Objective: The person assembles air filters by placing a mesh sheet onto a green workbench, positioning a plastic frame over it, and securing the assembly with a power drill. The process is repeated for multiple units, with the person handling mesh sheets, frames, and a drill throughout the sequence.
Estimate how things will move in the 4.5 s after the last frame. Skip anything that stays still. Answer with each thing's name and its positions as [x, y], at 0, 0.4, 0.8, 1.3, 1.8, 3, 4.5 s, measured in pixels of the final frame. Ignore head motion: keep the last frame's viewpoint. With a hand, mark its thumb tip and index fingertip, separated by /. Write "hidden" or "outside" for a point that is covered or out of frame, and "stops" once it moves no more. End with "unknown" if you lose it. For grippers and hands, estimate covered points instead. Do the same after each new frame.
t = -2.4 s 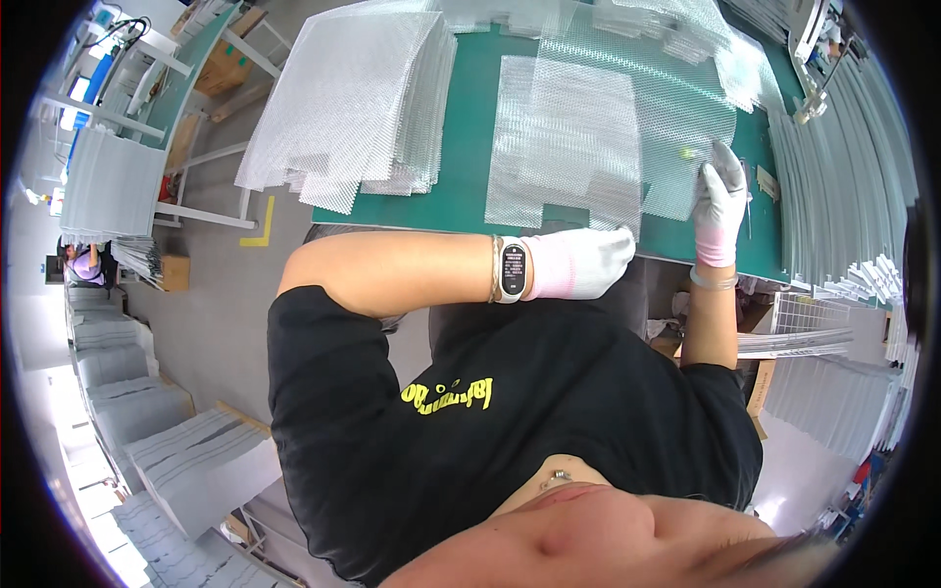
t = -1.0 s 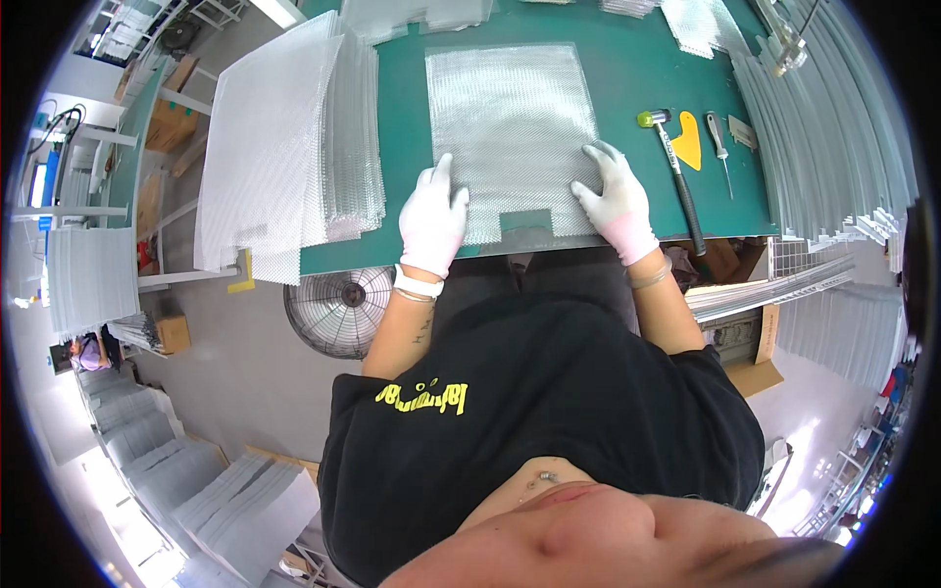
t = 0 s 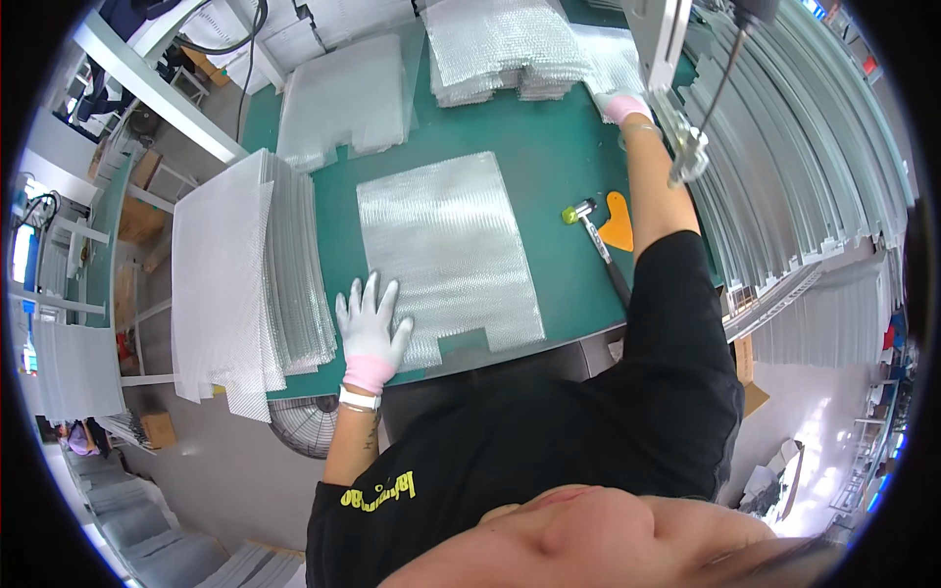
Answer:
notched metal mesh sheet: hidden hidden hidden [439, 215] [449, 250] [454, 271] [460, 285]
grey-green plastic latch: [679, 202] [679, 202] [679, 202] [679, 202] [679, 202] hidden [494, 375]
right hand: [600, 94]/[622, 94] [610, 81]/[635, 78] [651, 53]/[693, 57] [476, 350]/[528, 280] [531, 300]/[555, 240] [660, 175]/[669, 178] [503, 372]/[499, 368]

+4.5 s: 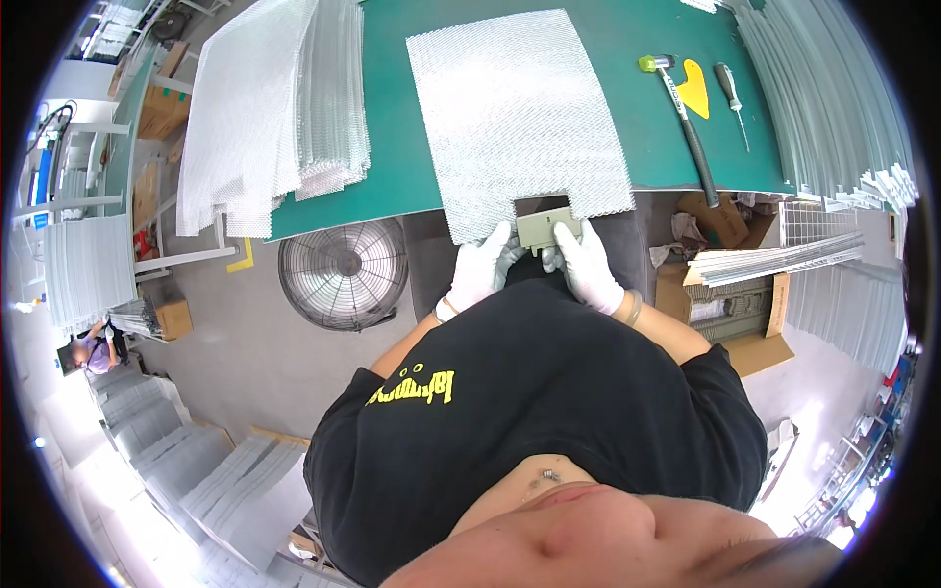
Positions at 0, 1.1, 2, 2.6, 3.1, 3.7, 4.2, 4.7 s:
notched metal mesh sheet: [518, 121] [518, 121] [532, 144] [540, 151] [547, 94] stops
grey-green plastic latch: [545, 228] [540, 226] [604, 232] [602, 240] [570, 175] stops
bendable metal frame strip: hidden hidden hidden hidden hidden [779, 257] [661, 241] [597, 353]
left hand: [503, 225]/[515, 224] [521, 269]/[525, 244] [591, 208]/[604, 163] [589, 219]/[604, 175] [559, 155]/[585, 121] [582, 281]/[597, 261] [413, 231]/[456, 214] [351, 167]/[413, 186]
right hand: [556, 225]/[550, 223] [550, 241]/[539, 228] [604, 213]/[593, 211] [600, 218]/[591, 220] [605, 233]/[607, 216] [729, 261]/[712, 263] [757, 251]/[746, 244] [851, 177]/[834, 168]

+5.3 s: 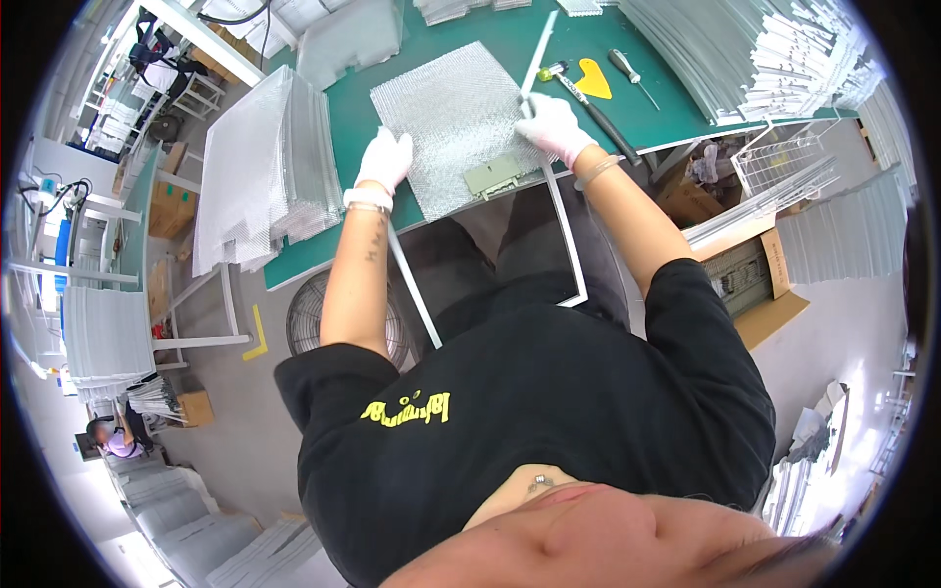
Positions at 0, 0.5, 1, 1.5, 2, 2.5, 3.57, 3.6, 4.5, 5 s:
notched metal mesh sheet: [456, 126] [463, 125] [457, 116] [465, 104] [475, 94] [488, 97] [327, 53] [321, 40] outside outside
grey-green plastic latch: [493, 176] [477, 173] [461, 169] [470, 150] [480, 142] [497, 145] [378, 169] [370, 153] [439, 33] [445, 75]
bendable metal frame strip: [559, 306] [557, 306] [571, 228] [582, 229] [585, 227] [601, 241] [463, 280] [458, 267] [449, 136] [465, 148]
left hand: [406, 133]/[384, 127] [473, 172]/[466, 159] [510, 148]/[528, 143] [531, 129]/[541, 121] [544, 122]/[547, 115] [424, 161]/[416, 147] [272, 231]/[257, 205] [266, 221]/[248, 197] [318, 90]/[290, 62] [372, 110]/[358, 94]
right hand: [520, 122]/[523, 107] [544, 153]/[542, 140] [565, 202]/[566, 168] [571, 202]/[568, 170] [573, 201]/[574, 166] [555, 125]/[550, 128] [496, 97]/[482, 54] [493, 80]/[480, 42] outside [528, 48]/[524, 27]

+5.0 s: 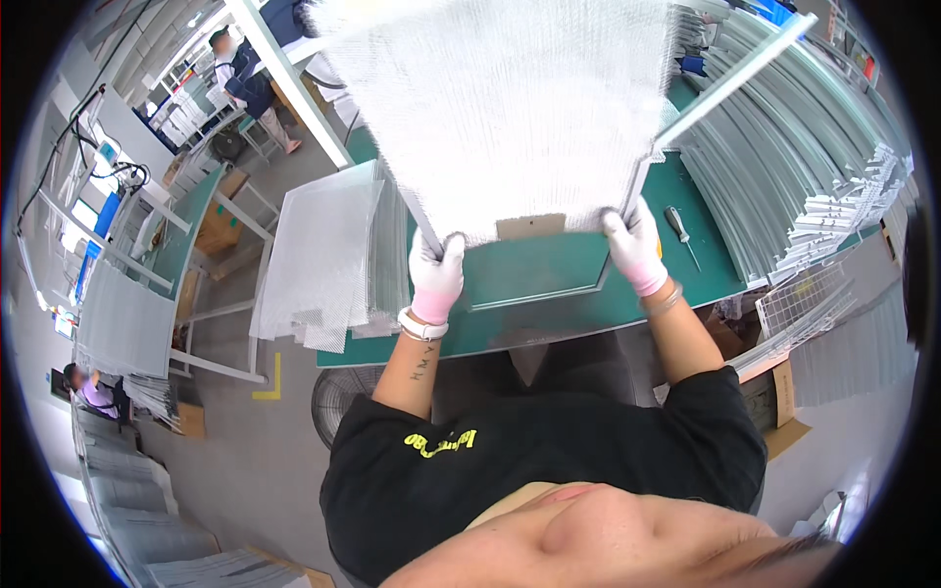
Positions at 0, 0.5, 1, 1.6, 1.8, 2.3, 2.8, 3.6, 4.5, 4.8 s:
notched metal mesh sheet: [507, 110] [525, 185] [525, 225] [552, 366] [557, 375] [560, 387] [564, 389] [541, 241] [530, 225] [519, 238]
grey-green plastic latch: [531, 226] [536, 273] [533, 285] [532, 290] [536, 296] [539, 305] hidden hidden [534, 280] [529, 284]
bendable metal frame strip: [535, 297] [535, 294] [533, 291] [526, 284] [530, 288] [535, 295] [573, 288] [557, 259] [534, 284] [530, 288]
left hand: [460, 240]/[449, 220] [449, 224]/[443, 201] [439, 236]/[430, 211] [475, 415]/[503, 415] [466, 416]/[510, 372] [500, 343]/[511, 319] [549, 313]/[565, 302] [450, 266]/[434, 249] [450, 222]/[446, 208] [454, 227]/[446, 210]
right hand: [605, 214]/[605, 190] [616, 185]/[610, 166] [634, 187]/[626, 168] [689, 415]/[686, 384] [693, 416]/[683, 384] [667, 411]/[680, 397] [676, 436]/[685, 402] [649, 218]/[643, 201] [638, 179]/[601, 141] [617, 190]/[569, 175]

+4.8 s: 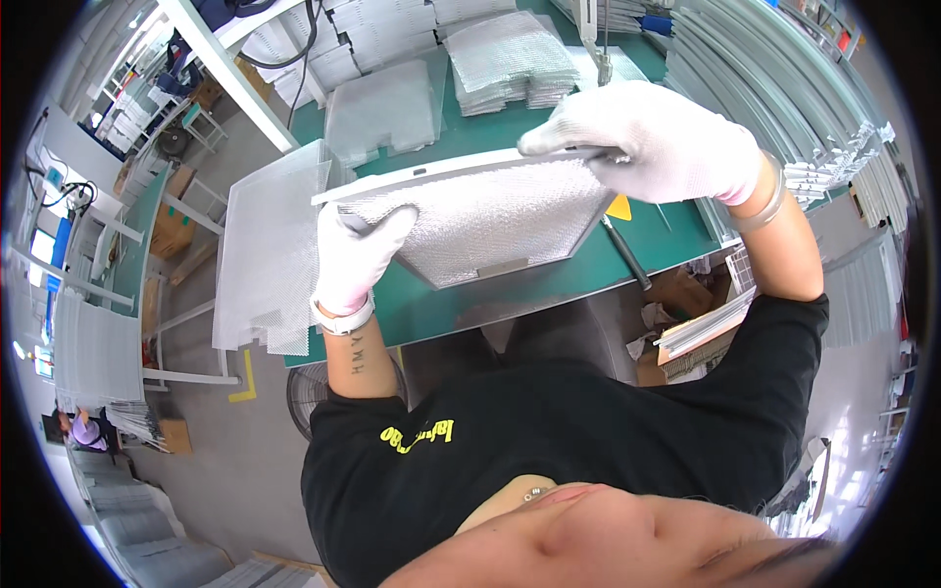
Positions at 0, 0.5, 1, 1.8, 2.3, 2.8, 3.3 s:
notched metal mesh sheet: [485, 218] [463, 229] [470, 218] [471, 221] [504, 185] [476, 196] [474, 192]
grey-green plastic latch: [501, 268] [480, 278] [479, 279] [482, 278] [432, 235] [396, 205] [397, 200]
bendable metal frame strip: [503, 272] [480, 281] [479, 284] [480, 285] [353, 206] [377, 201] [375, 193]
black-handled mallet with green tip: [613, 235] [613, 235] [613, 235] [613, 235] [632, 247] [670, 259] [702, 203]
left hand: [410, 211]/[399, 193] [403, 194]/[323, 188] [379, 184]/[344, 167] [383, 191]/[358, 166] [588, 144]/[624, 117] [586, 173]/[583, 167] [608, 185]/[589, 163]
right hand: [593, 159]/[539, 146] [529, 184]/[466, 162] [528, 165]/[465, 144] [496, 153]/[450, 129] [622, 245]/[626, 222] [656, 261]/[652, 247] [683, 225]/[690, 196]

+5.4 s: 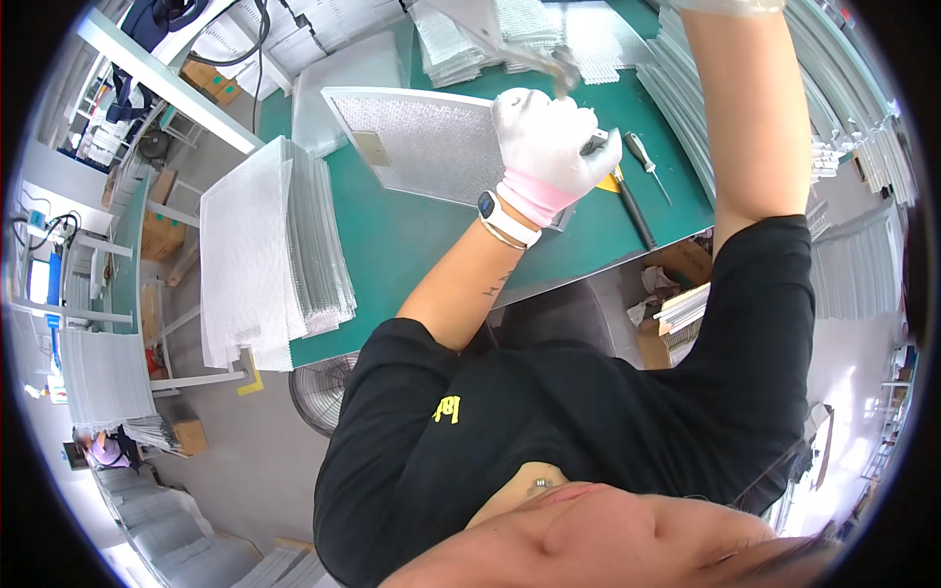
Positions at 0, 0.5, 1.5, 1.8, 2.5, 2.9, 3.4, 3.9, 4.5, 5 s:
notched metal mesh sheet: [448, 151] [451, 149] [439, 147] [439, 146] [465, 263] [485, 268] [528, 296] [574, 340] [574, 353] [576, 349]
grey-green plastic latch: [370, 148] [370, 147] [370, 147] [374, 145] [405, 190] [428, 209] [529, 235] hidden hidden hidden
bendable metal frame strip: [353, 141] [353, 140] [353, 137] [358, 137] [388, 184] [426, 190] [530, 219] [557, 311] [554, 332] [555, 327]
power drill with grey screw feeder: hidden [585, 31] [578, 37] [598, 33] [575, 71] [550, 77] [596, 93] [577, 212] [573, 223] [566, 224]
left hand: [606, 137]/[587, 141] [599, 137]/[597, 132] [603, 160]/[602, 141] [602, 160]/[602, 139] [506, 367]/[481, 370] [427, 227]/[395, 193] [521, 232]/[498, 215] [550, 320]/[553, 286] [520, 333]/[546, 308] [546, 332]/[555, 300]

